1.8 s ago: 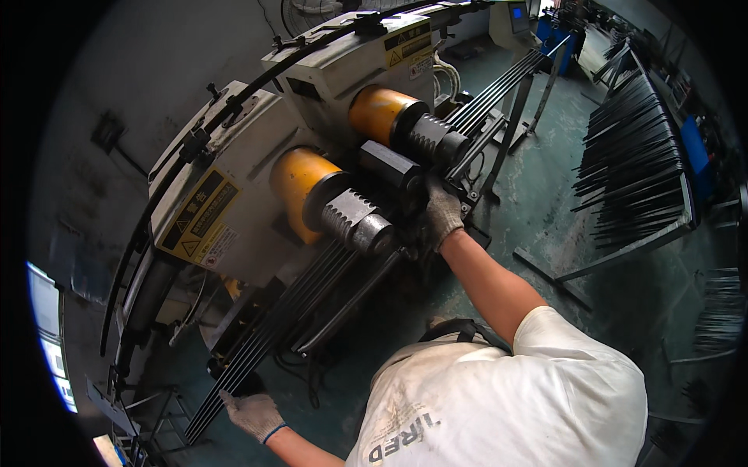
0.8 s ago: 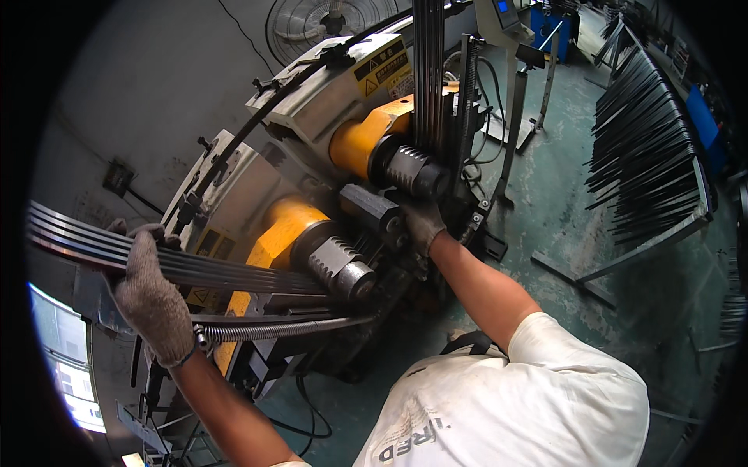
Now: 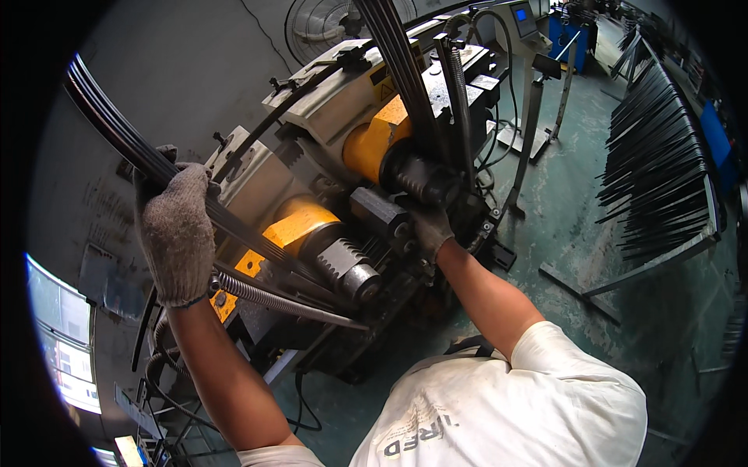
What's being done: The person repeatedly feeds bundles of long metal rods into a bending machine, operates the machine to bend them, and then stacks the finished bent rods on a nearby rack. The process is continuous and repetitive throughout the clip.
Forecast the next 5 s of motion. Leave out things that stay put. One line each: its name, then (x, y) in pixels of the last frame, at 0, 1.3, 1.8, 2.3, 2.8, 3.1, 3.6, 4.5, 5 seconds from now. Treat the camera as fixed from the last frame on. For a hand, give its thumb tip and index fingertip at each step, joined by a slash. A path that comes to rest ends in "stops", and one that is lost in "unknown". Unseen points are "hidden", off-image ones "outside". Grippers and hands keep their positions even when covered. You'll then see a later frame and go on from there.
bundle of long dark metal rods: (400, 249) (390, 248) (386, 248) (382, 244) (403, 258) (451, 359) outside hidden hidden
left hand: (194, 170)/(188, 166) (187, 199)/(192, 195) (179, 221)/(187, 210) (189, 243)/(193, 217) (205, 236)/(205, 206) outside unknown
right hand: (403, 200)/(399, 195) (404, 213)/(400, 209) (407, 212)/(402, 209) (414, 210)/(406, 212) (419, 210)/(413, 208) (459, 260)/(444, 261) outside unknown

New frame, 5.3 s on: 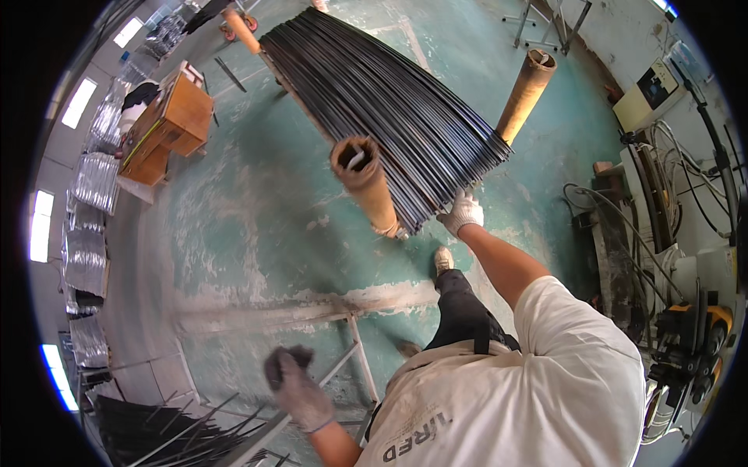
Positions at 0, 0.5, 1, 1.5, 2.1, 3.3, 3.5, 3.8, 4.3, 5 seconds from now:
bundle of long dark metal rods: hidden hidden (381, 105) (388, 111) (429, 148) (688, 297) (693, 305) (701, 324) (689, 354) (692, 353)
left hand: (282, 355)/(285, 349) (348, 141)/(344, 142) (351, 142)/(348, 145) (360, 138)/(356, 137) (439, 169)/(447, 181) (704, 171)/(703, 175) (691, 166)/(691, 170) (691, 190)/(692, 197) (700, 225)/(698, 233) (698, 222)/(696, 227)
right hand: (439, 217)/(463, 188) (432, 186)/(455, 171) (441, 181)/(448, 180) (445, 184)/(450, 184) (555, 357)/(563, 363) (661, 377)/(661, 374) (675, 386)/(675, 382) (691, 381)/(693, 374) (684, 370)/(680, 371) (682, 383)/(681, 378)

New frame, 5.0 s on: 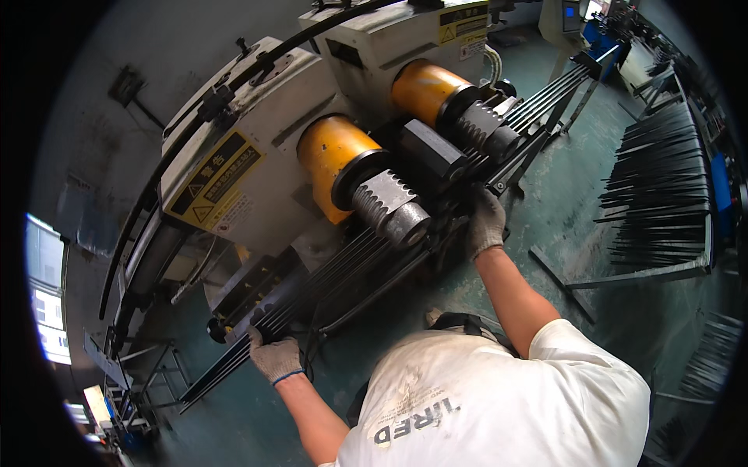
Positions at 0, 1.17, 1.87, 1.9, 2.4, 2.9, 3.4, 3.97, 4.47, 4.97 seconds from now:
bundle of long dark metal rods: (421, 204) (403, 215) (374, 237) (373, 239) (415, 221) (433, 207) (433, 207) (428, 199) stops
left hand: (244, 326)/(250, 316) (204, 382)/(205, 369) (187, 405)/(190, 391) (186, 405)/(189, 391) (189, 402)/(192, 388) (217, 412)/(224, 397) (319, 351)/(307, 338) (280, 347)/(286, 333) (225, 364)/(232, 346) (125, 313)/(132, 293)
right hand: (476, 185)/(465, 185) (470, 279)/(474, 286) (450, 302)/(451, 307) (448, 303)/(449, 308) (456, 319)/(457, 323) (438, 293)/(446, 297) (465, 253)/(470, 255) (469, 243)/(469, 245) (470, 161)/(457, 166) (453, 150)/(446, 152)

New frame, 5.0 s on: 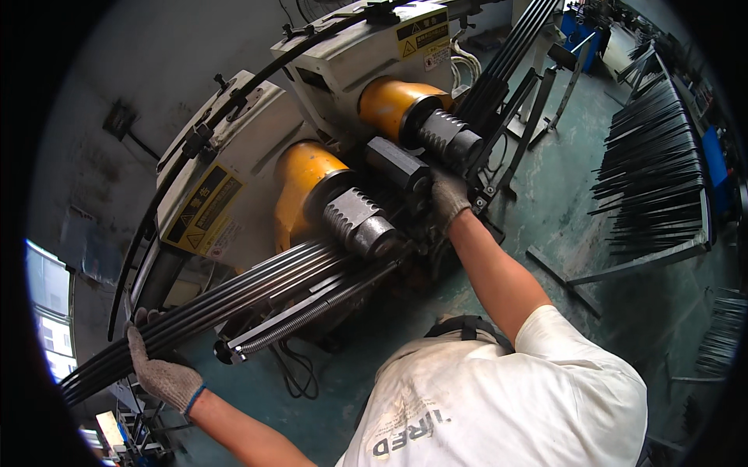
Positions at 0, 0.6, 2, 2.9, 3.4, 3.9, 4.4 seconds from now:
bundle of long dark metal rods: (403, 204) (415, 208) (402, 209) (402, 211) (400, 212) (408, 209) (455, 218)
left hand: (132, 325)/(138, 309) (176, 142)/(192, 119) (196, 63)/(189, 56) (205, 157)/(216, 128) (190, 171)/(204, 141) (213, 153)/(230, 135) (253, 390)/(254, 406)
right hand: (427, 159)/(421, 162) (418, 158)/(415, 160) (420, 155)/(414, 155) (425, 169)/(419, 168) (423, 175)/(417, 167) (427, 174)/(419, 169) (458, 197)/(443, 198)

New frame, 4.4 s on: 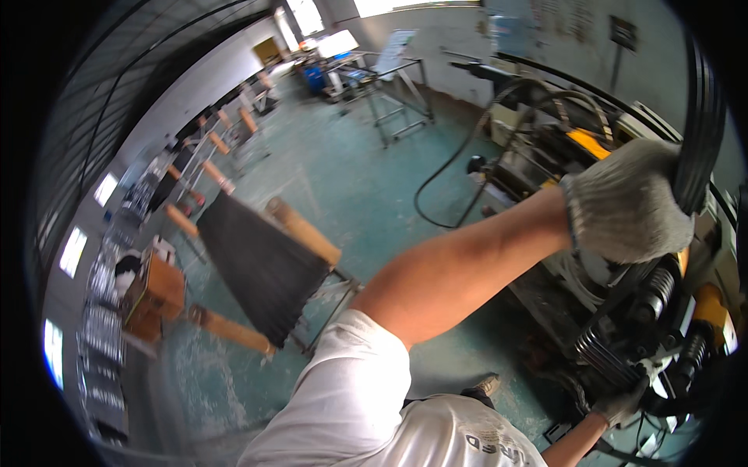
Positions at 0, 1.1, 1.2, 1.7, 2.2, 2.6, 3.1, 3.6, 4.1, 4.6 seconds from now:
bundle of long dark metal rods: (625, 379) (102, 395) (87, 408) hidden hidden hidden hidden hidden hidden hidden
bundle of long dark metal rods: hidden hidden hidden hidden hidden hidden (252, 270) (248, 270) (247, 271) (261, 304)
left hand: (673, 221)/(670, 219) outside unknown
right hand: (648, 376)/(643, 366) (84, 374)/(86, 363) unknown

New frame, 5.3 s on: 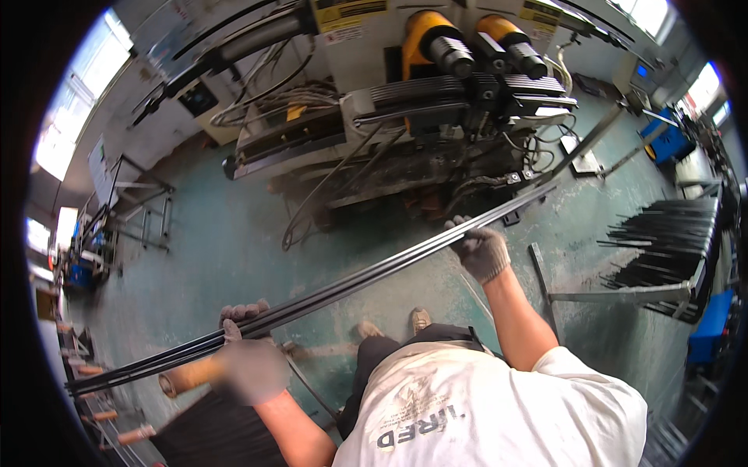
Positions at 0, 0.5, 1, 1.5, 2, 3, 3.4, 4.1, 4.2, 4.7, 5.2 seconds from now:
bundle of long dark metal rods: (351, 284) (378, 158) (423, 107) (453, 96) (460, 100) (465, 98) (456, 88) (444, 84) (440, 86) (471, 100) (501, 134)
left hand: (220, 324)/(226, 313) (188, 221)/(197, 215) (245, 146)/(255, 147) (263, 124)/(274, 121) (266, 124)/(275, 129) (314, 111)/(323, 112) (208, 152)/(223, 144) (180, 163)/(195, 163) (181, 165)/(194, 165) (180, 155)/(195, 161) (172, 194)/(189, 186)
right hand: (474, 230)/(469, 217) (507, 127)/(500, 123) (515, 85)/(505, 85) (502, 85)/(491, 93) (482, 96)/(486, 94) (486, 148)/(485, 151) (473, 188)/(471, 199) (446, 207)/(447, 216) (447, 207)/(448, 216) (448, 224)/(452, 235) (449, 209)/(455, 219)

